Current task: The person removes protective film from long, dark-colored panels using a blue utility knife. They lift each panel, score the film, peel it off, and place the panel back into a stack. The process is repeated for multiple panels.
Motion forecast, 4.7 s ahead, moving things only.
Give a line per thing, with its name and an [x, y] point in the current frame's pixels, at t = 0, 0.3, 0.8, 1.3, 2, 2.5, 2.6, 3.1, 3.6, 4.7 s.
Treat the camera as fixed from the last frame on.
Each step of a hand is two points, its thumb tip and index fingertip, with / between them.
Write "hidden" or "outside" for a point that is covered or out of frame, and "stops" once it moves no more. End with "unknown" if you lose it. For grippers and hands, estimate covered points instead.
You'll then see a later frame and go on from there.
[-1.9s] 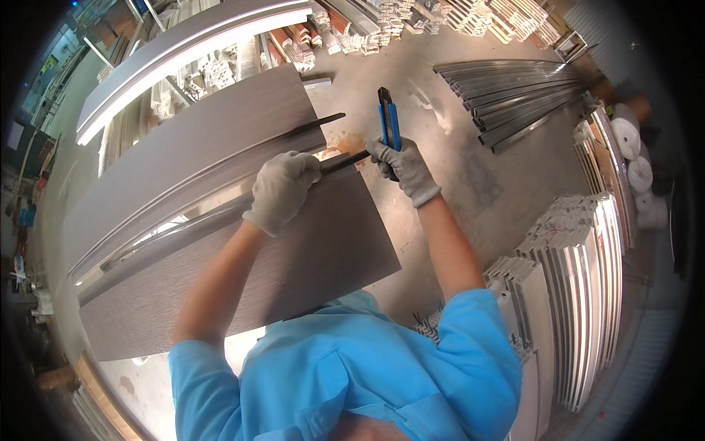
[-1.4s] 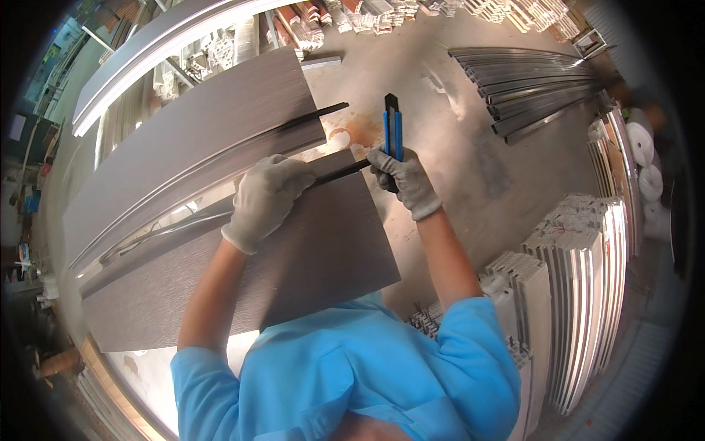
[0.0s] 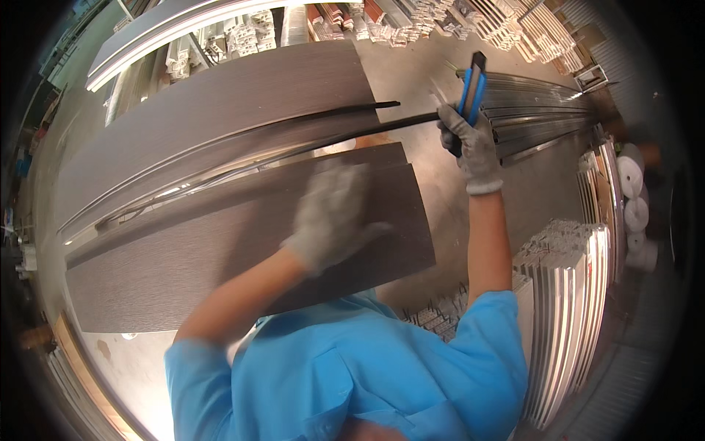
blue utility knife: [469, 101] [455, 116] [433, 139] [436, 153] [432, 156] [478, 135] [479, 127] [410, 149] [407, 151] [398, 146]
long black rubber seal strip: [270, 158] [281, 169] [271, 178] [293, 178] [302, 180] [306, 174] [308, 172] [290, 176] [302, 176] [258, 189]
left hand: [387, 229]/[371, 178] [420, 216]/[434, 197] [348, 171]/[353, 162] [382, 187]/[378, 164] [392, 194]/[388, 165] [401, 185]/[398, 157] [405, 181]/[398, 154] [401, 169]/[398, 162] [402, 172]/[395, 159] [273, 183]/[276, 177]
right hand: [442, 107]/[443, 113] [431, 127]/[431, 133] [415, 149]/[416, 157] [417, 159]/[416, 169] [414, 161]/[413, 169] [479, 133]/[462, 131] [476, 127]/[461, 124] [409, 153]/[416, 155] [406, 141]/[406, 143] [386, 171]/[384, 147]

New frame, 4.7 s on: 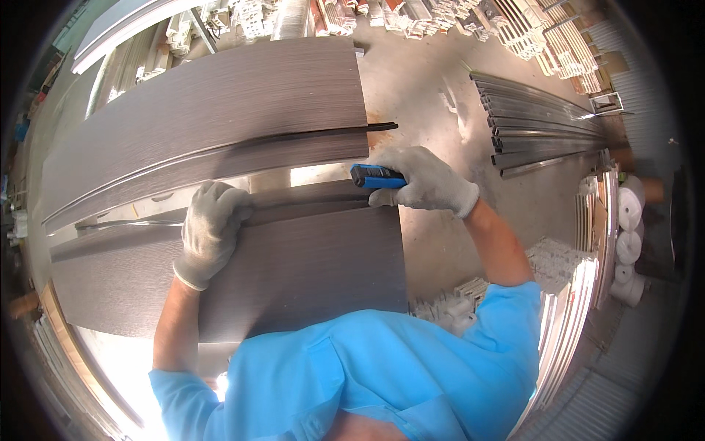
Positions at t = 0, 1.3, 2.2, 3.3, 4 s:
blue utility knife: [388, 178] [417, 179] [415, 180] [408, 172] [393, 188]
long black rubber seal strip: [226, 216] [249, 215] [268, 215] [272, 213] [225, 210]
left hand: [243, 208]/[246, 202] [326, 209]/[340, 197] [363, 224]/[363, 199] [356, 231]/[367, 204] [215, 219]/[216, 204]
right hand: [369, 205]/[372, 175] [404, 206]/[404, 202] [400, 208]/[395, 206] [399, 187]/[394, 167] [381, 204]/[375, 183]

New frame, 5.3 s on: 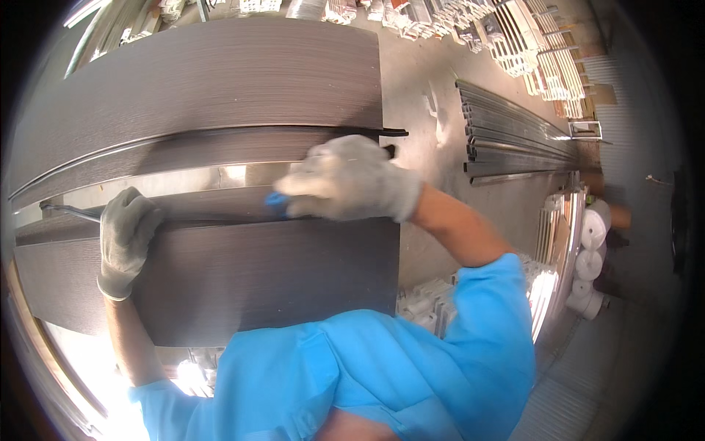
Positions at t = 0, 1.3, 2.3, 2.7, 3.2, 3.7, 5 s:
blue utility knife: [303, 196] [252, 191] [226, 200] [129, 202] [159, 194] [157, 197] [70, 213]
long black rubber seal strip: [182, 223] [160, 217] [138, 215] [107, 220] [82, 232] [98, 225] [73, 223]
left hand: [160, 210]/[148, 216] [132, 225]/[124, 207] [76, 222]/[76, 227] [80, 219]/[73, 218] [18, 231]/[14, 222] [16, 229]/[15, 222] [21, 223]/[26, 228]
right hand: [303, 212]/[297, 191] [238, 209]/[244, 187] [220, 214]/[215, 190] [121, 217]/[118, 194] [153, 209]/[153, 183] [151, 210]/[151, 186] [66, 226]/[67, 208]

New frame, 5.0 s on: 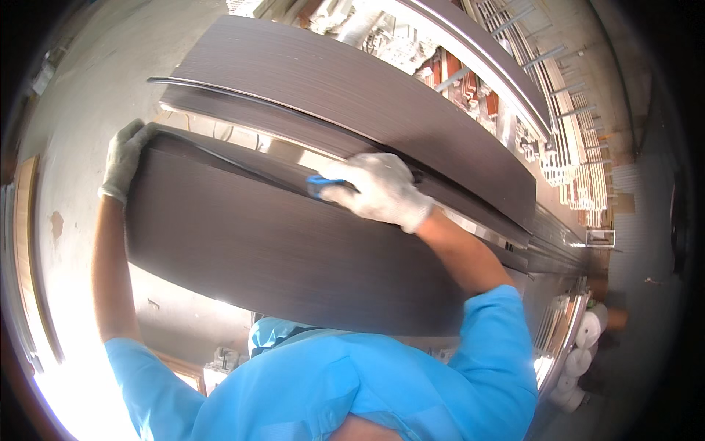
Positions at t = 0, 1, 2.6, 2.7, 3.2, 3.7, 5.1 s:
blue utility knife: [342, 186] [348, 237] [193, 137] [192, 137] [187, 131] [200, 94] [133, 208]
long black rubber seal strip: [306, 193] [306, 200] [355, 194] [355, 195] [355, 182] [339, 182] [412, 209]
left hand: [152, 126]/[150, 138] [147, 127]/[148, 137] [151, 140]/[163, 150] [150, 139]/[162, 150] [151, 139]/[162, 148] [151, 137]/[161, 147] [138, 163]/[147, 167]
right hand: [323, 193]/[326, 176] [356, 233]/[353, 214] [186, 147]/[191, 132] [186, 146]/[191, 132] [176, 143]/[182, 127] [183, 116]/[193, 91] [124, 227]/[130, 221]

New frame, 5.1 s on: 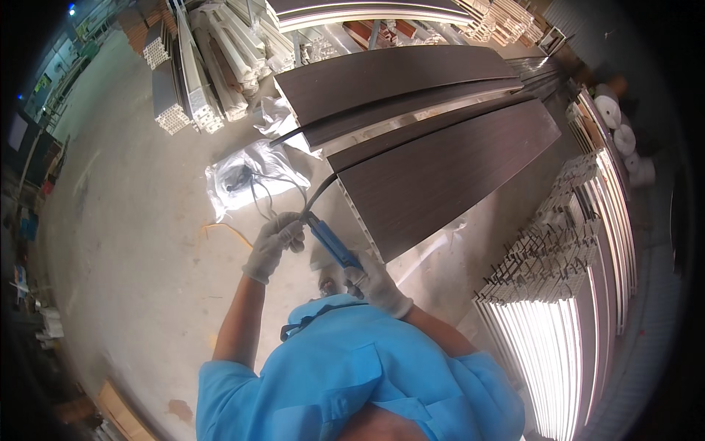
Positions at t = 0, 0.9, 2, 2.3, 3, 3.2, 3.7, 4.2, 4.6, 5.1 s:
blue utility knife: [337, 247] [335, 235] [498, 179] [321, 13] outside outside outside [450, 32] [524, 68] [603, 240]
black rubber strip offcut: [262, 198] [262, 201] [245, 144] [316, 81] outside outside outside [337, 41] stops
left hand: [298, 223]/[304, 225] [295, 228]/[299, 234] [210, 52]/[197, 44] [348, 40]/[340, 28] outside outside [257, 113]/[251, 115] [268, 136]/[258, 138] [244, 137]/[235, 138] [253, 132]/[237, 137]
right hand: [347, 265]/[339, 263] [333, 245]/[341, 239] [455, 182]/[453, 158] [297, 37]/[291, 27] [304, 16]/[287, 17] outside outside [447, 15]/[443, 21] [519, 63]/[516, 63] [580, 250]/[583, 255]

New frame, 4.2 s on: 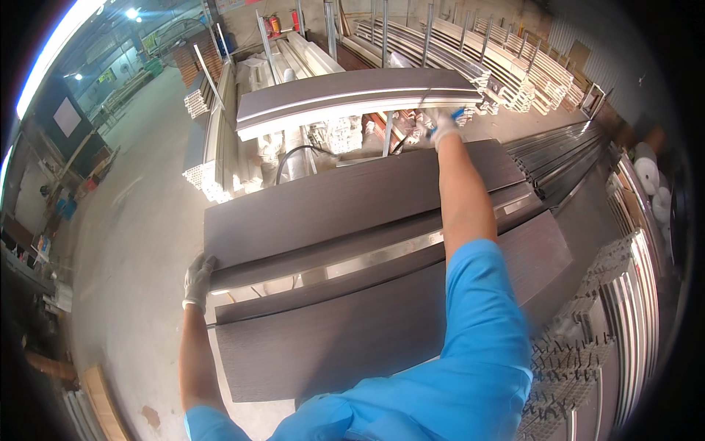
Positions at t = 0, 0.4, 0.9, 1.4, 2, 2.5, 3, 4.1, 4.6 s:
blue utility knife: [446, 121] [526, 173] [580, 408] [583, 414] [577, 417] stops
long dark brown panel: [369, 207] [369, 207] [369, 207] [369, 207] [369, 207] [384, 208] [349, 198] [387, 303] [401, 276]
left hand: [212, 257]/[210, 252] [201, 248]/[201, 243] [207, 246]/[199, 245] [204, 255]/[191, 249] [200, 244]/[195, 243] [196, 243]/[198, 247] [172, 233]/[171, 234] [205, 334]/[212, 343] [184, 317]/[195, 312]
right hand: [438, 100]/[437, 108] [518, 167]/[516, 165] [565, 396]/[569, 400] [568, 419]/[566, 427] [558, 215]/[558, 206] [505, 164]/[515, 161] [515, 152]/[516, 152] [556, 220]/[557, 212] [525, 311]/[506, 311]

